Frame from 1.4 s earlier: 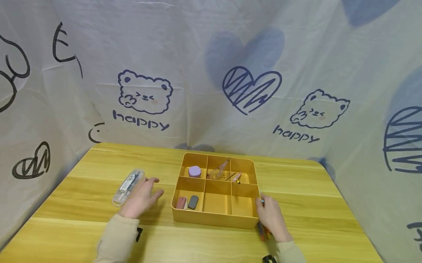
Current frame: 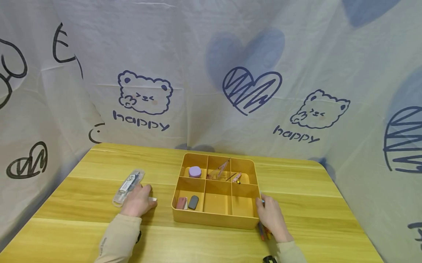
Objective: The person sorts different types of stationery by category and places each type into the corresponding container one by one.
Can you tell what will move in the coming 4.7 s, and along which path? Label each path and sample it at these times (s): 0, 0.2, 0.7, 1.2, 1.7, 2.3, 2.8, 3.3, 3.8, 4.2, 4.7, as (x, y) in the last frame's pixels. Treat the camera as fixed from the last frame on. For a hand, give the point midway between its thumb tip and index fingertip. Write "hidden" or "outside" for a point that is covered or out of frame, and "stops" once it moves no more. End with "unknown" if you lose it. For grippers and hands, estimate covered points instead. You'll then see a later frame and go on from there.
small cream rectangular eraser: (153, 199) (153, 200) (153, 201) (150, 196) (150, 190) (155, 185) (163, 181) (176, 184) (184, 187) (187, 189) (194, 193)
left hand: (155, 195) (155, 195) (155, 194) (154, 189) (154, 183) (160, 181) (168, 177) (180, 180) (187, 185) (190, 187) (178, 176)

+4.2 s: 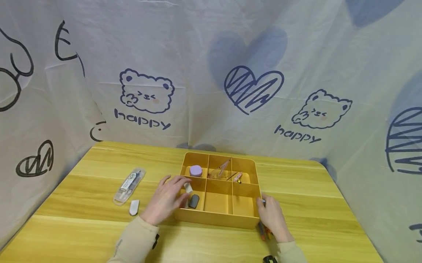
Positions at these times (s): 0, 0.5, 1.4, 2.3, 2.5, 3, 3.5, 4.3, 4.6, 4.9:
white rounded eraser: (134, 207) (134, 207) (137, 203) hidden hidden hidden (143, 198) (169, 190) (179, 192) (185, 193)
left hand: (190, 185) (179, 175) (141, 203) (141, 203) (141, 204) (140, 203) (149, 195) (175, 186) (185, 188) (189, 189)

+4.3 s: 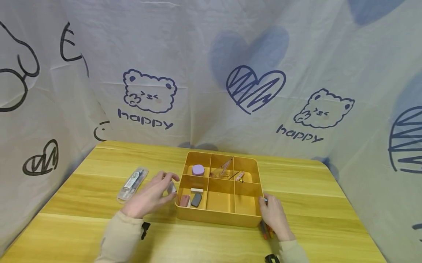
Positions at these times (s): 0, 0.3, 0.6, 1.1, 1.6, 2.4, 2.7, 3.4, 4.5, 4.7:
white rounded eraser: (171, 188) (181, 190) (188, 192) (193, 196) (198, 200) stops
left hand: (178, 185) (187, 187) (192, 188) (195, 192) (194, 179) (189, 175) stops
right hand: (254, 194) (254, 194) (254, 194) (254, 196) (255, 197) (266, 195) (268, 205) (267, 210) (267, 213) (266, 214)

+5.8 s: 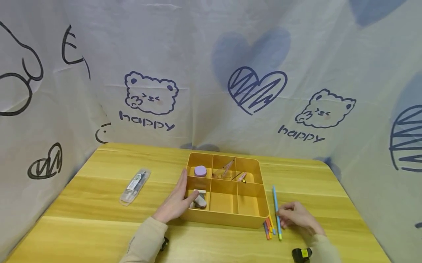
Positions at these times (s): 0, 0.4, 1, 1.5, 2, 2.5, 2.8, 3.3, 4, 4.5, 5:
blue pencil with green end: (278, 213) (284, 197) (286, 184) (280, 173) (276, 179) (266, 187) (259, 193) (246, 198) (238, 203) (228, 205) (228, 205)
right hand: (270, 210) (276, 195) (277, 183) (276, 178) (275, 182) (268, 187) (260, 190) (246, 196) (234, 201) (263, 187) (266, 201)

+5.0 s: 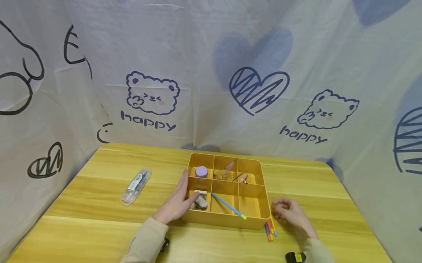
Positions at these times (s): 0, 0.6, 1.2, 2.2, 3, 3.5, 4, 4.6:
yellow pencil with blue end: (272, 222) (272, 222) (272, 222) (272, 216) (271, 217) (270, 212) (274, 208) (279, 203)

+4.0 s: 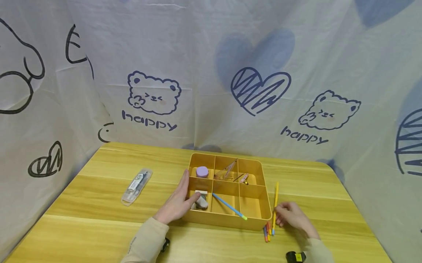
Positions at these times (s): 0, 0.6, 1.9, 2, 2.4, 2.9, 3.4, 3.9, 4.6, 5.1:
yellow pencil with blue end: (276, 209) (281, 204) (282, 183) (281, 185) (273, 185) (261, 190) (248, 197) (242, 201) (238, 203) (233, 207)
right hand: (269, 208) (271, 202) (280, 186) (278, 186) (272, 187) (261, 192) (248, 197) (240, 199) stops

